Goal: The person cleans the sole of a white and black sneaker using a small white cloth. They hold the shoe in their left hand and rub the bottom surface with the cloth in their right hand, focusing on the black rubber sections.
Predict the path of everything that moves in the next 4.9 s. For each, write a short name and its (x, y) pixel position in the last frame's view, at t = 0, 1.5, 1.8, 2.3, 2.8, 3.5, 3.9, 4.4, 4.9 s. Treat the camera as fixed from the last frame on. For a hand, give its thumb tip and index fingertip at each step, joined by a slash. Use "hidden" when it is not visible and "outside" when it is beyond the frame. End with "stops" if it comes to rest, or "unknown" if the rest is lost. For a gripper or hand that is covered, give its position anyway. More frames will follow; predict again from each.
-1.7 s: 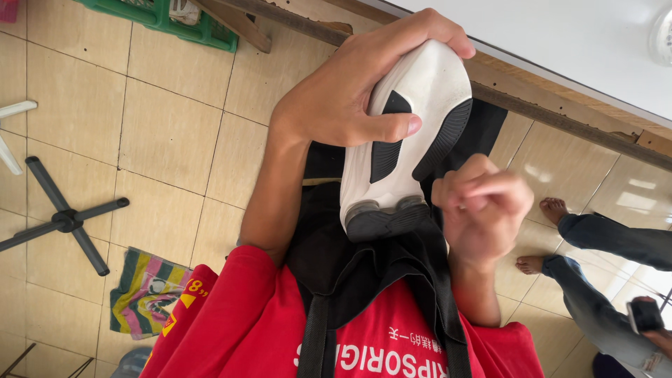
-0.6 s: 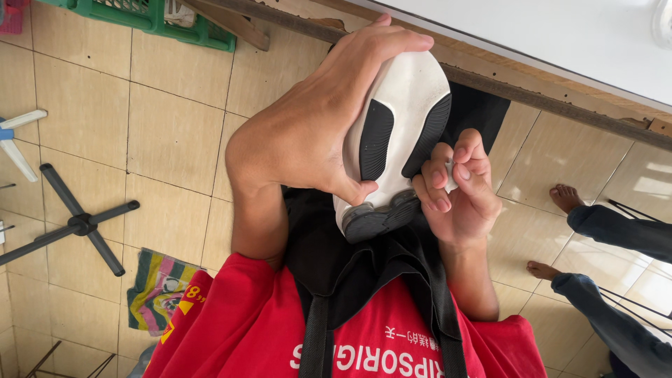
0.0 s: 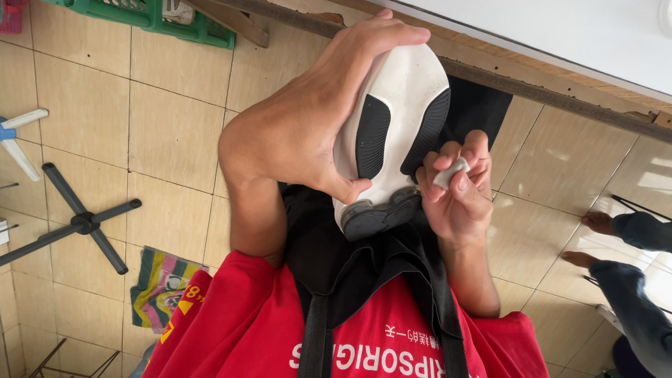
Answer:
white and black sneaker: (395, 144) (368, 131) (364, 130) (367, 132) (368, 130) (376, 132) (376, 133) (372, 139) (357, 171)
small white cloth: (450, 173) (384, 162) (385, 159) (385, 163) (383, 159) (391, 158) (388, 162) (374, 166) (358, 182)
left hand: (375, 187)/(416, 39) (370, 148)/(375, 37) (366, 147)/(368, 36) (365, 146)/(372, 41) (366, 144)/(373, 42) (375, 142)/(384, 45) (374, 143)/(386, 41) (368, 167)/(382, 51) (354, 176)/(365, 100)
right hand: (456, 179)/(467, 166) (387, 160)/(377, 167) (389, 159)/(379, 165) (384, 168)/(376, 170) (383, 162)/(375, 165) (389, 163)/(383, 163) (386, 165)/(380, 166) (379, 165)/(375, 164) (363, 184)/(359, 187)

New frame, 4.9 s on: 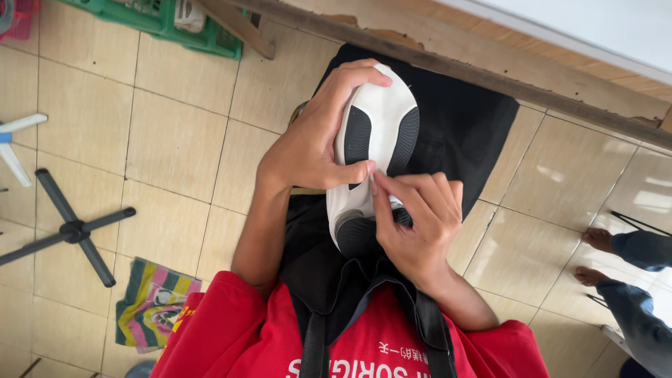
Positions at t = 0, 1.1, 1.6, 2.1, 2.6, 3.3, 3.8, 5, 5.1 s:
white and black sneaker: (374, 158) (342, 253) (344, 254) (346, 256) (346, 256) (338, 315) (342, 297) (341, 267) (341, 267)
small white cloth: (373, 172) (329, 268) (332, 272) (327, 274) (330, 274) (403, 285) (405, 272) (350, 279) (354, 280)
left hand: (369, 164)/(384, 85) (352, 219)/(370, 193) (357, 221)/(375, 196) (362, 223)/(382, 201) (360, 219)/(377, 197) (383, 339)/(398, 299) (392, 290)/(381, 283) (381, 240)/(369, 226) (380, 243)/(373, 225)
right hand: (377, 175)/(374, 177) (329, 264)/(329, 269) (335, 266)/(334, 272) (330, 266)/(324, 277) (332, 270)/(326, 274) (421, 269)/(424, 259) (411, 266)/(423, 261) (352, 279)/(356, 287) (357, 279)/(357, 288)

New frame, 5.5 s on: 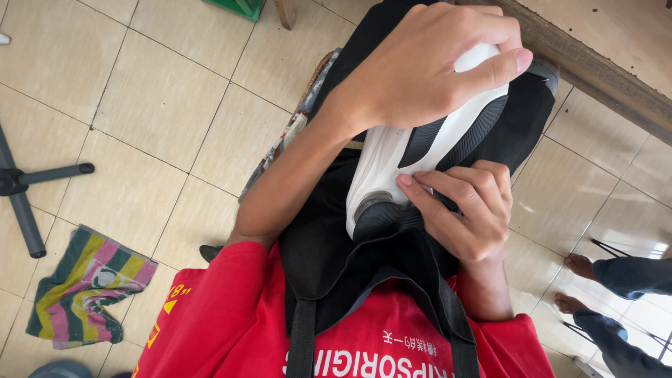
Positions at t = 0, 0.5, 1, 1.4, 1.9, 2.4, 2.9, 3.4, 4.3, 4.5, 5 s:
white and black sneaker: (424, 140) (427, 143) (429, 141) (431, 141) (437, 140) stops
small white cloth: (411, 175) (405, 173) (411, 174) (413, 172) (396, 181) (413, 175) (392, 184) (392, 183) (408, 177) (403, 186) (412, 175)
left hand: (526, 56)/(483, 80) (531, 57)/(486, 83) (530, 52)/(479, 77) (533, 48)/(479, 80) (553, 37)/(504, 87) (561, 20)/(525, 79) (558, 31)/(516, 83) (552, 29)/(509, 82) (550, 31)/(511, 84) (556, 33)/(513, 85) (565, 29)/(516, 83)
right hand: (408, 171)/(405, 182) (406, 173)/(404, 178) (415, 171)/(411, 178) (421, 166)/(411, 176) (398, 177)/(389, 183) (411, 168)/(410, 178) (395, 177)/(388, 184) (399, 173)/(384, 182) (409, 174)/(407, 179) (409, 181)/(402, 186) (414, 169)/(411, 179)

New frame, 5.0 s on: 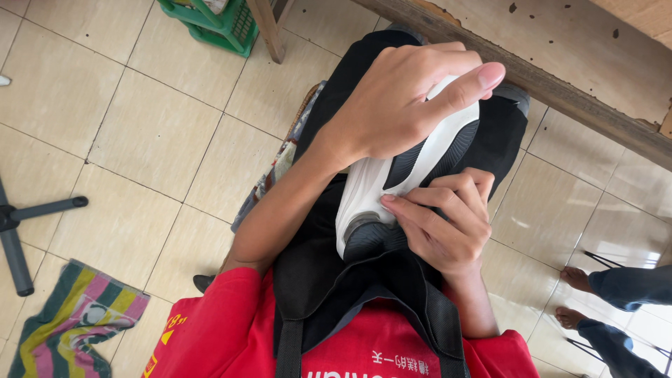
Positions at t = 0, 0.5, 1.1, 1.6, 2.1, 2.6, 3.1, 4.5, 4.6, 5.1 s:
white and black sneaker: (405, 165) (409, 166) (405, 168) (405, 167) (401, 167) (387, 179) (385, 176) (394, 171) stops
small white cloth: (388, 196) (386, 203) (392, 204) (383, 206) (388, 197) (424, 209) (422, 207) (393, 202) (386, 205) (396, 194)
left hand: (491, 72)/(470, 112) (489, 74)/(480, 108) (493, 66)/(478, 111) (487, 67)/(478, 112) (482, 64)/(471, 110) (494, 62)/(439, 102) (481, 56)/(438, 101) (479, 52)/(416, 106) (484, 51)/(419, 104) (482, 50)/(420, 101)
right hand: (391, 191)/(388, 201) (390, 203)/(387, 210) (411, 202)/(393, 213) (391, 210)/(380, 210) (400, 194)/(387, 204) (431, 215)/(439, 213) (427, 211)/(433, 210) (406, 193)/(390, 206) (396, 197)/(386, 209) (402, 190)/(396, 197)

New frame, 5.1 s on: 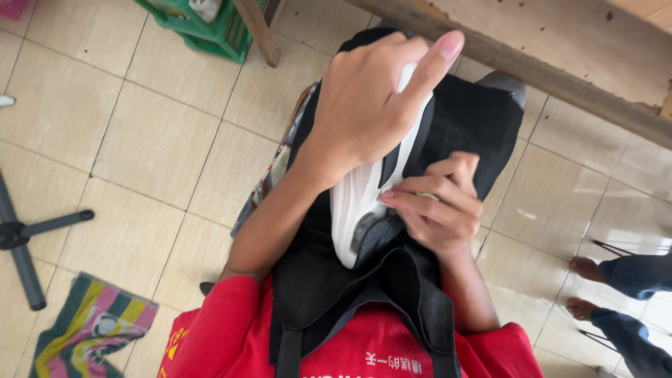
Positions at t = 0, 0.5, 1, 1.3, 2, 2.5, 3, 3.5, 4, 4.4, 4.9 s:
white and black sneaker: (378, 170) (377, 177) (378, 182) (377, 178) (378, 172) (374, 171) (370, 172) (370, 178) (367, 188) (380, 199) (383, 224)
small white cloth: (383, 193) (384, 202) (378, 214) (372, 213) (374, 200) (379, 190) (382, 179) (387, 133) (407, 112) (424, 95) (430, 115)
left hand: (450, 45)/(399, 99) (460, 64)/(408, 110) (467, 75)/(408, 107) (463, 67)/(406, 107) (455, 55)/(397, 102) (434, 54)/(389, 101) (414, 54)/(414, 94) (406, 66)/(414, 95) (418, 87)/(409, 110) (459, 103)/(437, 110) (454, 168)/(475, 89)
right hand: (389, 189)/(384, 196) (390, 202)/(393, 194) (382, 211)/(376, 222) (382, 211)/(372, 217) (382, 199)/(375, 205) (378, 188)/(382, 192) (386, 187)/(384, 175) (391, 135)/(390, 134) (410, 127)/(404, 130) (443, 94)/(430, 114) (431, 129)/(435, 122)

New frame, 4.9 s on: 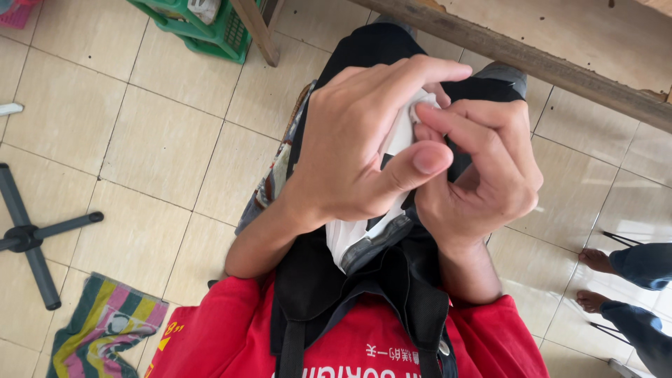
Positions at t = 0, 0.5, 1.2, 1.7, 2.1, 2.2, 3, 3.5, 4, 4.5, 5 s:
white and black sneaker: (376, 215) (379, 204) (388, 191) (391, 198) (388, 198) (389, 196) (392, 193) (388, 191) (396, 204) (409, 193) (424, 195)
small white cloth: (422, 106) (420, 131) (427, 118) (424, 115) (434, 114) (436, 114) (438, 98) (561, 102) (520, 127) (510, 119) (515, 116)
left hand: (440, 156)/(465, 78) (419, 161)/(460, 77) (401, 147)/(467, 69) (420, 155)/(485, 77) (407, 154)/(475, 80) (410, 152)/(474, 76) (405, 154)/(472, 80) (445, 129)/(473, 95) (514, 152)/(532, 117) (512, 127)/(508, 122) (527, 136)/(503, 118)
right hand: (424, 120)/(428, 113) (437, 120)/(428, 131) (429, 111)/(431, 118) (423, 112)/(423, 120) (412, 149)/(413, 150) (432, 114)/(438, 119) (437, 100)/(436, 104) (575, 117)/(575, 105) (512, 144)/(531, 121) (503, 127)/(524, 117) (515, 118)/(520, 112)

